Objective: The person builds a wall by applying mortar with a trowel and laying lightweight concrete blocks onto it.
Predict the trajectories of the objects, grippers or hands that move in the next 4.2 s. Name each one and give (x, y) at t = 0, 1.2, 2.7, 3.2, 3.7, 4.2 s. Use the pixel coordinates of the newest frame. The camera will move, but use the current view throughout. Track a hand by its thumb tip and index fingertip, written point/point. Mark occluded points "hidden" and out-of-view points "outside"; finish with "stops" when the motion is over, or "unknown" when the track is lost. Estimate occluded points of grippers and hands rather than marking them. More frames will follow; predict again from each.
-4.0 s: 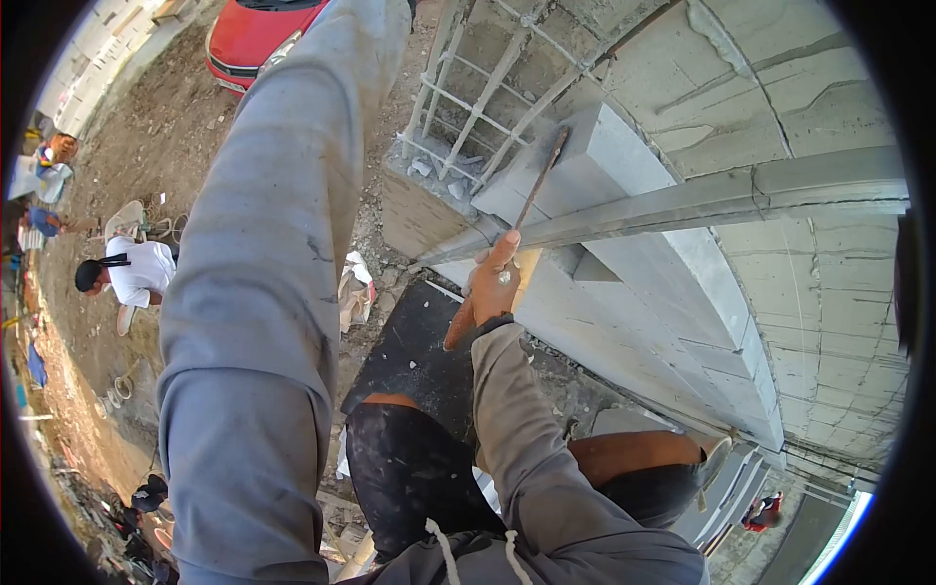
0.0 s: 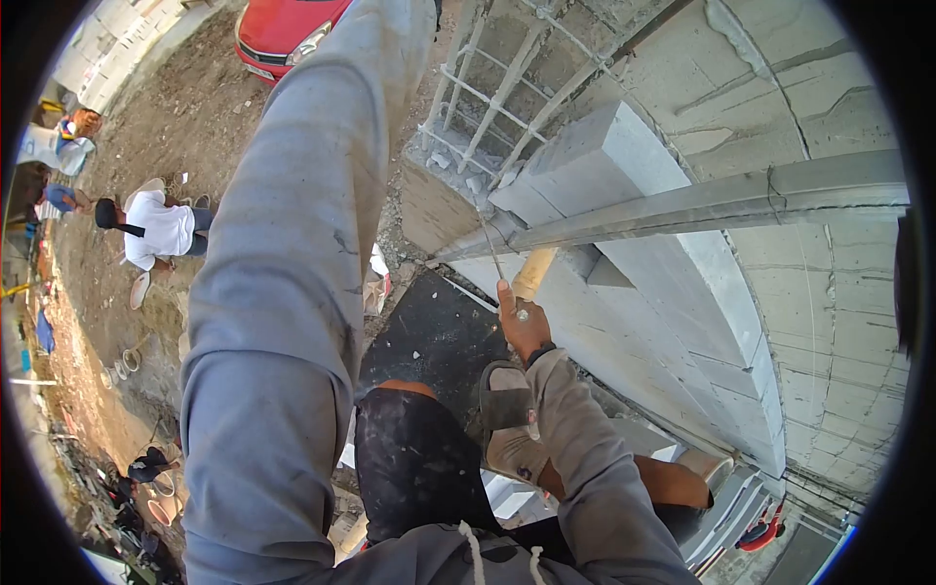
steel trowel with wooden handle: (499, 271) (593, 345) (588, 365) stops
left hand: outside (515, 170)/(496, 190) (484, 194)/(499, 162) (482, 192)/(493, 170) (474, 191)/(481, 175) (481, 190)/(490, 169)
right hand: (507, 280)/(511, 312) (608, 377)/(628, 385) (602, 389)/(617, 395) (599, 391)/(613, 397) stops

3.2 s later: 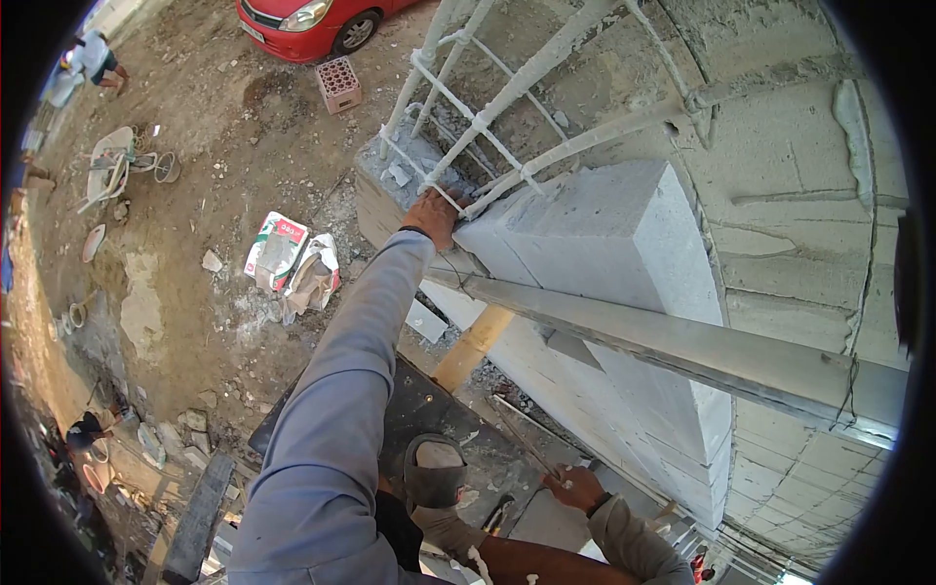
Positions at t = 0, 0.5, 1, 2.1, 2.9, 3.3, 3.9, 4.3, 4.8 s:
left hand: (444, 223)/(463, 198) (434, 223)/(446, 204) (442, 221)/(459, 196) (419, 246)/(430, 231) (454, 225)/(457, 224) (447, 217)/(450, 218) (473, 192)/(473, 203) (457, 223)/(472, 201) (450, 220)/(473, 199)

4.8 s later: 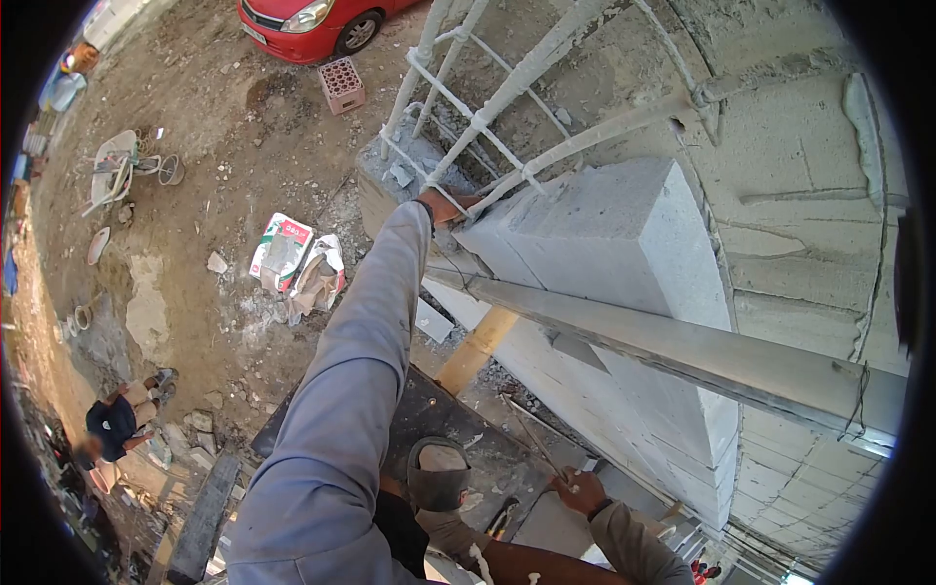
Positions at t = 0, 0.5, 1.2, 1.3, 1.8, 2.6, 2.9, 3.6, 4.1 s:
steel trowel with wooden handle: (543, 452) (542, 450) (538, 453) (538, 454) (543, 453) (542, 452) (543, 452) (544, 450) (541, 425)
small light-grey concrete block fragment: (401, 174) (401, 174) (401, 174) (401, 174) (400, 190) (400, 217) hidden hidden hidden
left hand: (453, 221)/(477, 199) (475, 202)/(478, 195) (457, 195)/(444, 194) (448, 197)/(437, 197) (410, 191)/(410, 168) (389, 240)/(388, 219) (397, 210)/(397, 182) (412, 204)/(419, 177) (362, 162)/(317, 106)

